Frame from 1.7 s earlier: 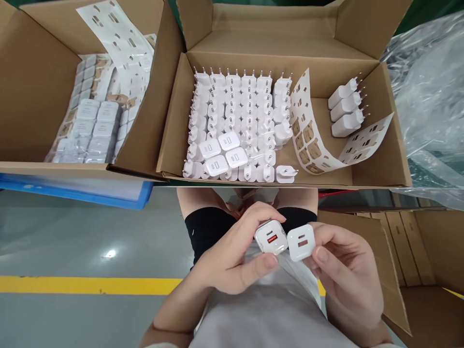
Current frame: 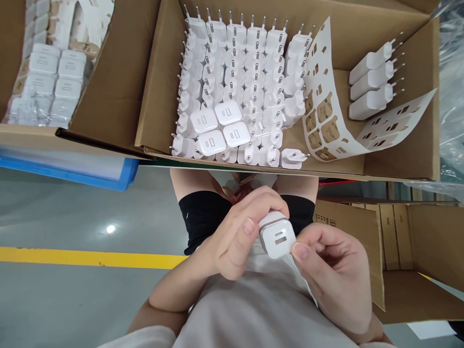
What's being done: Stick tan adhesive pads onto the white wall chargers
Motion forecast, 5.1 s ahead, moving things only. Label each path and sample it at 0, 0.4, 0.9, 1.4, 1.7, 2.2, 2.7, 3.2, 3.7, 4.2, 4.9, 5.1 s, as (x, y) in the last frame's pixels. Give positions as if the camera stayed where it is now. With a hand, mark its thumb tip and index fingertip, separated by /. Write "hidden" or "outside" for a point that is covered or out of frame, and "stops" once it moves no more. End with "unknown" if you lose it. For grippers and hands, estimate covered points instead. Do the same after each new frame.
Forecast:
white wall charger: (272, 226) (273, 225) (274, 225) (274, 225) (274, 226) (274, 224) (271, 225) (267, 226) (269, 227) (273, 235) (273, 250) (280, 257)
white charger faceplate: (279, 239) (278, 239) (277, 241) (276, 241) (275, 240) (272, 239) (273, 238) (272, 237) (273, 236) (277, 240) (275, 256) (282, 262)
left hand: (260, 226)/(284, 233) (264, 231)/(286, 232) (265, 234)/(288, 231) (264, 230)/(287, 231) (265, 232)/(286, 232) (272, 236)/(284, 231) (287, 241)/(284, 233) (288, 233)/(284, 233) (281, 232)/(284, 232) (289, 223)/(284, 235) (309, 282)/(303, 248) (308, 302)/(304, 252)
right hand: (288, 242)/(294, 267) (286, 242)/(296, 269) (285, 240)/(297, 267) (285, 241)/(296, 269) (283, 239)/(296, 271) (277, 242)/(296, 270) (270, 249)/(296, 269) (272, 242)/(296, 270) (273, 246)/(301, 269) (275, 255)/(280, 212) (279, 265)/(275, 232) (282, 264)/(278, 235)

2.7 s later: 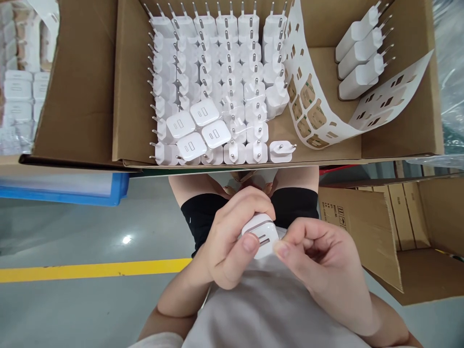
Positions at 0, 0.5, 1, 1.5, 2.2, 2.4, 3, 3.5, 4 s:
white wall charger: (258, 227) (255, 228) (258, 230) (260, 239) (261, 255) (268, 261) (272, 271) (281, 256) (277, 260)
white charger faceplate: (263, 240) (262, 239) (262, 239) (264, 244) (263, 261) (270, 267) (274, 275) (282, 255) (276, 238)
left hand: (270, 246)/(275, 233) (274, 235)/(275, 234) (267, 235)/(275, 232) (272, 225)/(275, 235) (299, 287)/(292, 249) (296, 311)/(294, 254) (238, 293)/(289, 264) (274, 242)/(305, 235) (276, 213)/(291, 226)
right hand: (263, 251)/(292, 269) (261, 245)/(291, 270) (263, 249)/(296, 270) (266, 258)/(262, 214) (271, 269)/(259, 236) (274, 267)/(263, 239) (280, 270)/(268, 260) (288, 293)/(280, 237) (271, 277)/(266, 237)

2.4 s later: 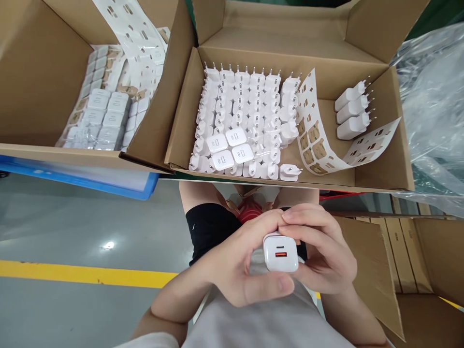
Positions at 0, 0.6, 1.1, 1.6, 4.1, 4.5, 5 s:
white wall charger: (279, 250) (283, 252) (289, 243) (284, 247) (348, 97) (359, 131) (359, 131)
white charger faceplate: (281, 254) (285, 257) (291, 245) (286, 233) hidden hidden hidden
left hand: (300, 281)/(299, 247) (269, 248)/(294, 255) (287, 230)/(307, 237) (290, 210)/(297, 229) unknown
right hand: (282, 259)/(277, 231) (287, 260)/(282, 244) (293, 274)/(292, 228) (279, 267)/(281, 228) (307, 136)/(304, 122) (360, 174)/(348, 151) unknown

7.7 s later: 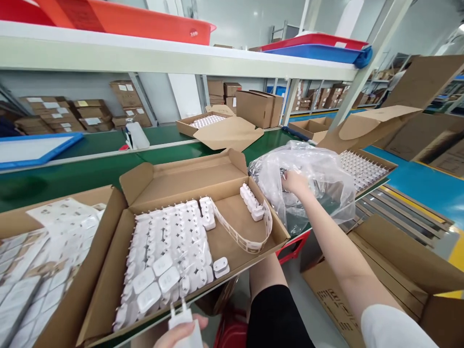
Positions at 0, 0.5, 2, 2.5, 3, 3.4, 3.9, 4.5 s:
white wall charger: hidden hidden (222, 329) (225, 326) (246, 329) (253, 333) (256, 332) (260, 334)
silver trim ring: hidden (285, 238) (237, 303) (238, 302) (227, 334) (224, 343) (223, 344) (231, 341)
right hand: (276, 179)/(280, 173) (286, 222)/(275, 242) (248, 300)/(235, 301) (245, 319)/(233, 300) outside/(221, 316) outside/(215, 326) outside/(209, 327) outside/(225, 319)

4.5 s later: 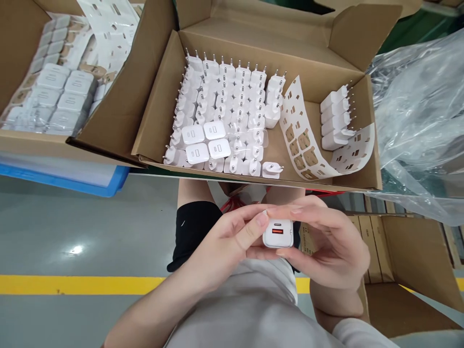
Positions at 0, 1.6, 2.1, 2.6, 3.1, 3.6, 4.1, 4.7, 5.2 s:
white wall charger: (278, 230) (273, 235) (262, 234) (247, 224) (235, 207) (251, 193) (279, 166) (290, 174) (293, 152)
silver trim ring: (278, 233) (275, 235) (262, 238) (245, 226) (228, 205) (239, 196) (266, 166) (280, 180) (274, 151)
white sheet of tan adhesive pads: (318, 164) (318, 164) (318, 164) (318, 164) (318, 164) (295, 114) (309, 135) (306, 127) (313, 102)
left hand: (278, 213)/(289, 214) (274, 214)/(284, 222) (259, 208)/(273, 223) (238, 229)/(249, 198) (234, 206)/(249, 197) (283, 190)/(282, 174) (315, 139)/(295, 138) (334, 165)/(305, 147) (329, 152)/(322, 141)
right hand: (278, 247)/(289, 216) (278, 251)/(285, 224) (272, 257)/(270, 238) (257, 239)/(258, 229) (295, 155)/(295, 133) (330, 137)/(331, 126) (340, 144)/(340, 134) (352, 141)/(353, 129) (342, 153)/(367, 124)

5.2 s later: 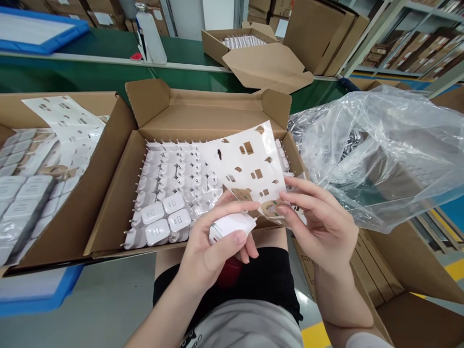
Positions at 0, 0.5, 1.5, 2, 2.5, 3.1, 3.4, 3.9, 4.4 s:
white wall charger: (233, 229) (238, 239) (238, 218) (233, 211) (234, 185) (217, 285) (226, 281) (212, 285) (212, 283)
silver trim ring: (217, 234) (224, 246) (227, 222) (229, 213) (224, 243) (216, 289) (226, 283) (214, 296) (214, 294)
white sheet of tan adhesive pads: (250, 172) (251, 178) (254, 183) (230, 174) (260, 169) (261, 192) stops
tan adhesive pad: hidden hidden (304, 214) (279, 206) (291, 209) (273, 264) (267, 284) (246, 269) (246, 272)
left hand: (252, 231)/(259, 208) (259, 240)/(261, 202) (256, 199)/(251, 187) (264, 202)/(244, 182) (257, 177)/(243, 159) (213, 272)/(233, 263) (218, 270)/(238, 261) (240, 280)/(237, 287) (236, 276)/(239, 291)
right hand: (281, 208)/(278, 197) (285, 203)/(280, 206) (308, 215)/(308, 221) (281, 211)/(282, 218) (295, 206)/(292, 211) (278, 247)/(282, 251) (271, 270)/(278, 269) (254, 265)/(260, 266) (264, 268)/(258, 268)

